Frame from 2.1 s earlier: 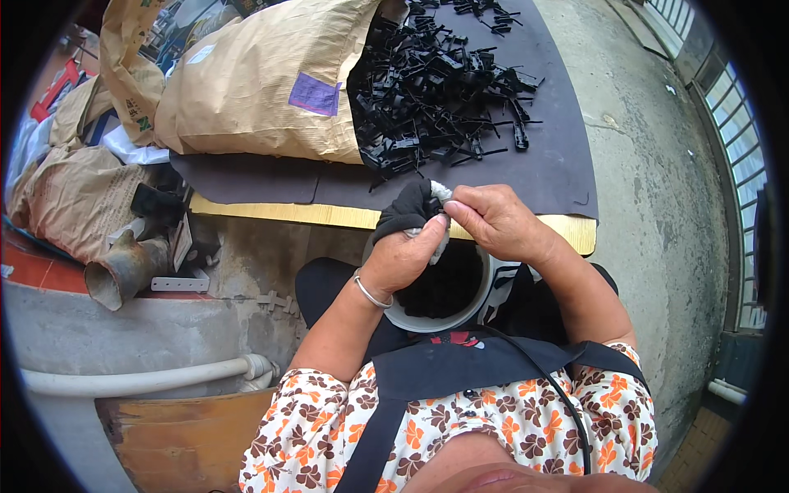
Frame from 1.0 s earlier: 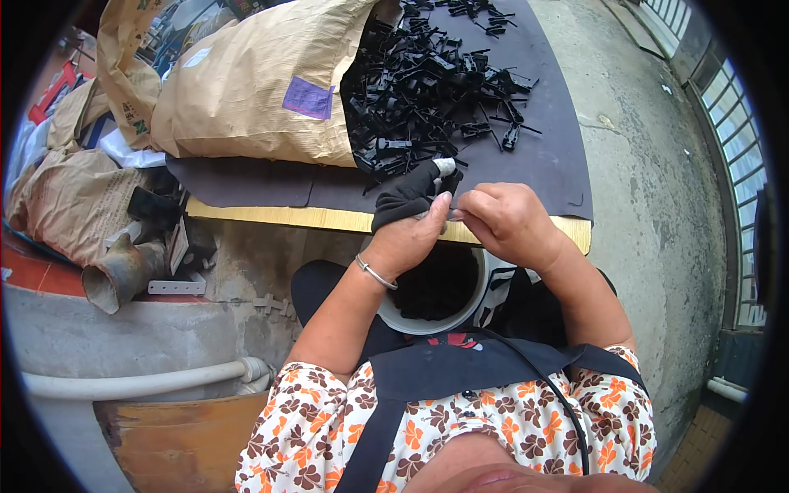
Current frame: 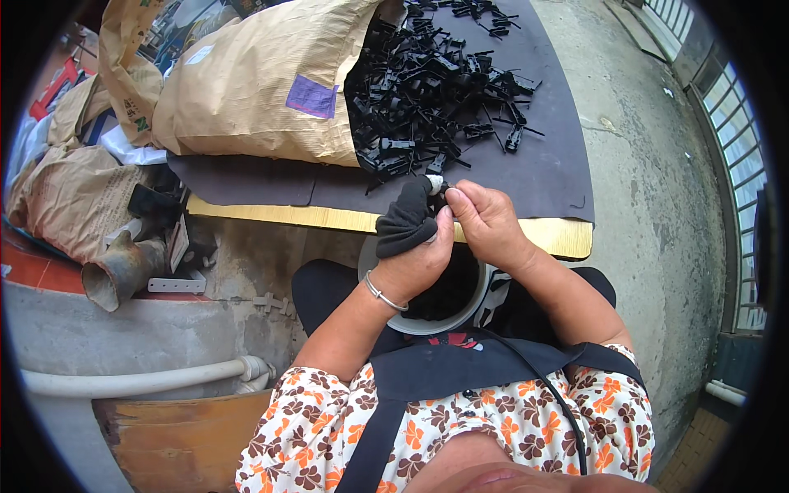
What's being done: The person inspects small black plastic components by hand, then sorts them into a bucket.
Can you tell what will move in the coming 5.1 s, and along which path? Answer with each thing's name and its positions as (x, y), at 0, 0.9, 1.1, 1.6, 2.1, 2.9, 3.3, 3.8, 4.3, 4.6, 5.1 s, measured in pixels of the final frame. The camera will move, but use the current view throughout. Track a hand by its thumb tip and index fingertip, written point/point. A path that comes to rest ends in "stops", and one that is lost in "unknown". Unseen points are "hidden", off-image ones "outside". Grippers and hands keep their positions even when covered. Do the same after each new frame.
small metal trimming tool: (448, 187) (465, 209) hidden hidden hidden (448, 209) (447, 198) (457, 214) (466, 205) (468, 202) (471, 197)
black plastic component: (436, 164) (436, 164) (436, 164) (436, 164) (436, 178) (435, 202) (438, 210) (416, 194) (435, 211) (434, 213) hidden
left hand: (449, 209)/(444, 190) (443, 224)/(447, 205) (443, 225)/(449, 209) (431, 224)/(417, 198) (441, 197)/(435, 170) (441, 216)/(442, 185) (449, 219)/(450, 189) (424, 207)/(425, 175) (439, 225)/(447, 208) (438, 227)/(442, 212) (416, 208)/(411, 184)
right hand: (449, 192)/(458, 206) (448, 220)/(464, 223) (451, 210)/(463, 217) (470, 171)/(481, 161) (485, 204)/(480, 198) (454, 206)/(462, 214) (448, 206)/(457, 213) (456, 226)/(450, 217) (452, 210)/(464, 212) (447, 213)/(457, 221) (477, 168)/(480, 153)

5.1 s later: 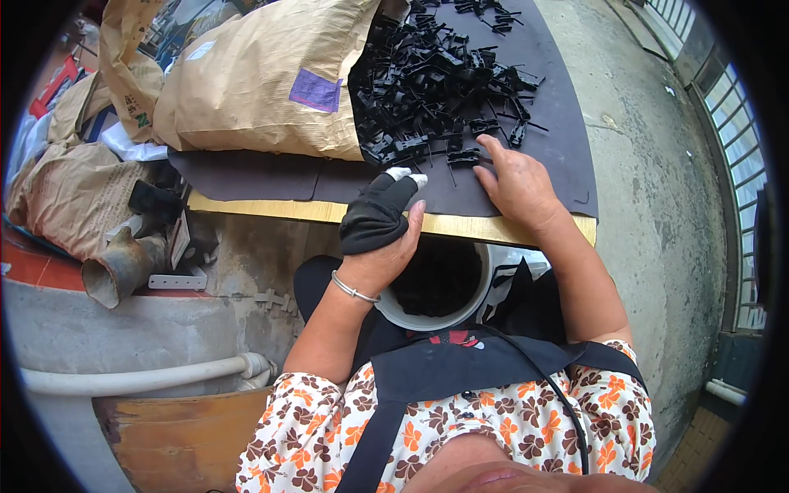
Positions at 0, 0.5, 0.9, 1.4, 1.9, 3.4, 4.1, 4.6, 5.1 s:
small metal trimming tool: (475, 192) (478, 187) (469, 192) (472, 198) (474, 203) (449, 165) (457, 185) (460, 228) (447, 204)
black plastic component: (464, 157) (450, 182) (447, 197) (447, 200) (419, 182) hidden hidden hidden hidden
black plastic component: hidden hidden hidden hidden hidden hidden (435, 166) (425, 188) (431, 209)
left hand: (420, 203)/(414, 179) (450, 193)/(447, 160) (452, 211)/(456, 182) (448, 208)/(450, 179) (423, 192)/(422, 169) (412, 203)/(407, 186) (433, 184)/(425, 162) (431, 204)/(412, 164) (438, 222)/(438, 186)
right hand: (480, 164)/(484, 149) (468, 209)/(465, 172) (455, 196)/(467, 203) (452, 195)/(462, 208) (465, 206)/(460, 199) (456, 167)/(450, 158) (451, 189)/(453, 186) (440, 231)/(438, 225) (452, 203)/(459, 208)

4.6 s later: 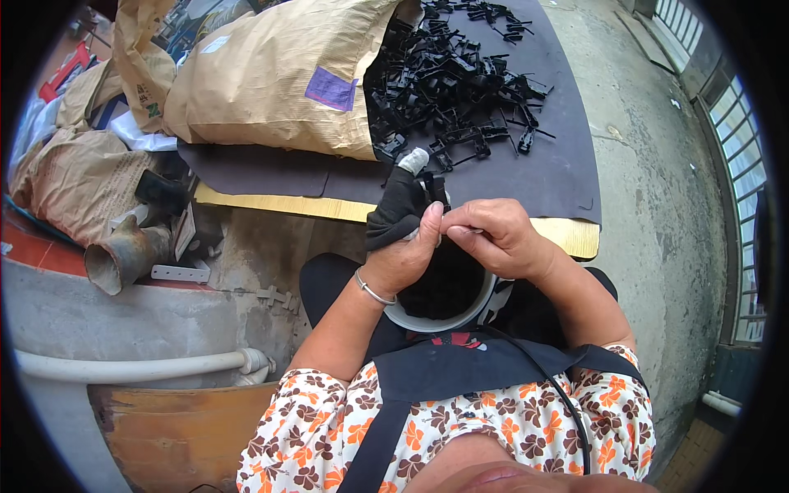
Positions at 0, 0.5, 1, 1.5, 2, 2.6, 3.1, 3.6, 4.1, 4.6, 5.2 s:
small metal trimming tool: (469, 229) (456, 206) (460, 211) (463, 216) (478, 216) (468, 207) (460, 199) (473, 204) (468, 215) (482, 194) (494, 172)
black plastic component: (435, 190) (440, 210) (437, 210) (434, 211) (449, 214) (447, 219) (452, 216) (457, 222) (454, 229) (444, 223) hidden
left hand: (440, 206)/(424, 166) (446, 223)/(447, 189) (452, 223)/(452, 191) (452, 221)/(445, 181) (444, 222)/(453, 198) (447, 231)/(453, 215) (444, 232)/(438, 182) (450, 237)/(443, 186) (459, 244)/(462, 204) (441, 229)/(447, 198) (438, 219)/(446, 191)
right hand: (449, 232)/(447, 226) (462, 205)/(468, 210) (447, 215)/(454, 226) (459, 229)/(453, 213) (467, 224)/(469, 211) (459, 222)/(465, 230) (450, 217)/(453, 209) (461, 227)/(453, 213) (458, 230)/(452, 223) (452, 219)/(459, 233) (441, 212)/(436, 232)

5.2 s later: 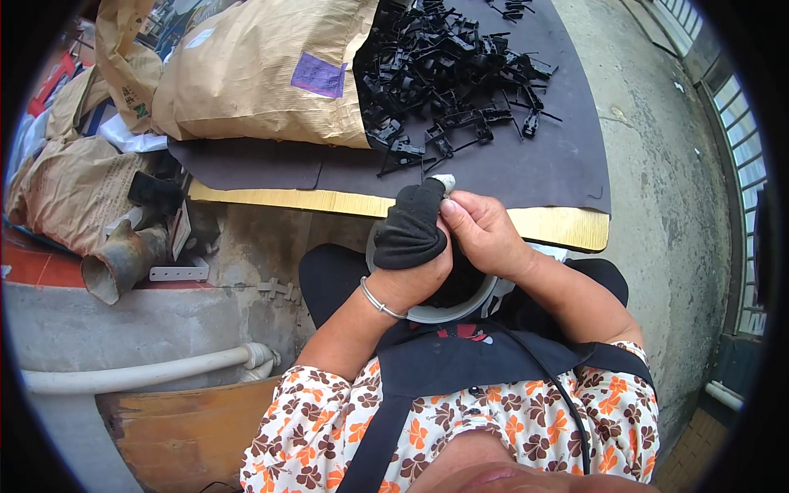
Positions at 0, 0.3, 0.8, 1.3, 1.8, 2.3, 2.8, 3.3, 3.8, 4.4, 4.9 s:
small metal trimming tool: (498, 158) (503, 147) (509, 156) (515, 167) (461, 190) (461, 204) (464, 212) (467, 220) (464, 215) (448, 227) (470, 200)
black plastic component: (530, 124) (530, 124) (518, 163) (499, 193) (453, 230) (435, 222) (424, 215) (411, 207) (430, 218) hidden hidden
left hand: (438, 210)/(446, 179) (434, 224)/(436, 196) (412, 215)/(419, 182) (412, 226)/(414, 192) (445, 218)/(451, 190) (449, 231)/(450, 196) (443, 220)/(447, 188) (430, 215)/(427, 176) (439, 227)/(448, 209) (398, 205)/(404, 190) (416, 246)/(418, 223)
right hand: (441, 202)/(437, 222) (503, 157)/(507, 153) (517, 165)/(518, 143) (504, 177)/(497, 182) (448, 198)/(441, 210) (441, 212)/(454, 210) (447, 212)/(459, 221) (468, 228)/(457, 214) (456, 225)/(467, 220) (431, 247)/(448, 234) (459, 217)/(463, 185)

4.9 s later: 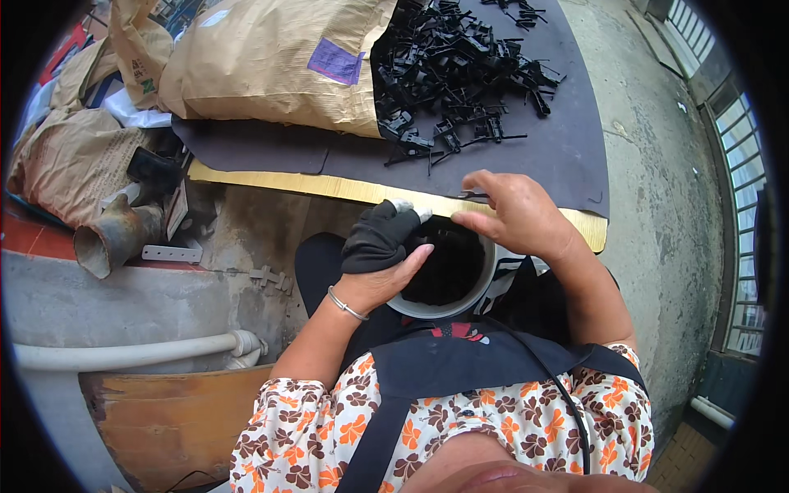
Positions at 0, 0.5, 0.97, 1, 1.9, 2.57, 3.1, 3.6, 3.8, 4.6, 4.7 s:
small metal trimming tool: (475, 195) (474, 197) (474, 199) (474, 199) (449, 196) (461, 195) (477, 210) (472, 207) (470, 206) (463, 201) (462, 206)
black plastic component: (449, 138) (449, 138) (452, 213) (451, 213) (441, 208) (433, 195) (417, 187) (439, 208) (436, 209) hidden hidden
black plastic component: hidden (461, 151) (461, 151) (461, 151) (461, 151) (461, 151) (461, 151) (461, 151) (461, 151) (436, 192) (439, 193)
left hand: (419, 237)/(423, 214) (427, 194)/(421, 170) (459, 227)/(463, 189) (459, 225)/(462, 185) (446, 217)/(444, 177) (451, 209)/(445, 173) (424, 196)/(430, 166) (442, 222)/(452, 202) (437, 218)/(448, 205) (432, 186)/(434, 163) (441, 193)/(436, 165)
right hand: (464, 211)/(469, 180) (481, 192)/(482, 191) (453, 209)/(469, 209) (452, 207)/(468, 209) (445, 206)/(455, 221) (452, 208)/(454, 208) (464, 217)/(460, 209) (453, 215)/(464, 221) (446, 213)/(454, 221) (460, 207)/(453, 195) (460, 217)/(453, 199)

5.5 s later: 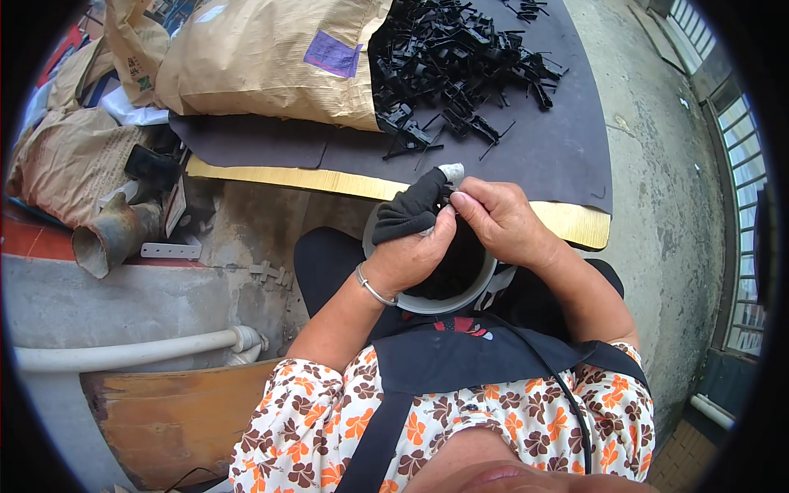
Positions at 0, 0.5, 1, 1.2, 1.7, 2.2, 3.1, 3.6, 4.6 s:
small metal trimming tool: (452, 191) (461, 203) (474, 196) (456, 196) hidden hidden (458, 188) hidden hidden
black plastic component: (444, 197) (425, 188) (448, 199) (443, 198) (433, 205) hidden hidden hidden hidden
black plastic component: (485, 129) (485, 129) (485, 129) (485, 129) (485, 129) (485, 129) (448, 194) (443, 195) (435, 201)
left hand: (451, 211)/(451, 177) (438, 199)/(437, 169) (452, 217)/(460, 193) (447, 210)/(454, 190) (435, 213)/(442, 196) (446, 188)/(440, 152) (453, 213)/(454, 179) (453, 205)/(451, 169) (441, 208)/(448, 199)
right hand: (457, 196)/(466, 206) (457, 202)/(458, 197) (456, 207)/(468, 211) (457, 204)/(469, 213) (441, 210)/(456, 217) (494, 181)/(498, 178) (459, 196)/(470, 205) (453, 189)/(464, 204) (445, 202)/(457, 211)

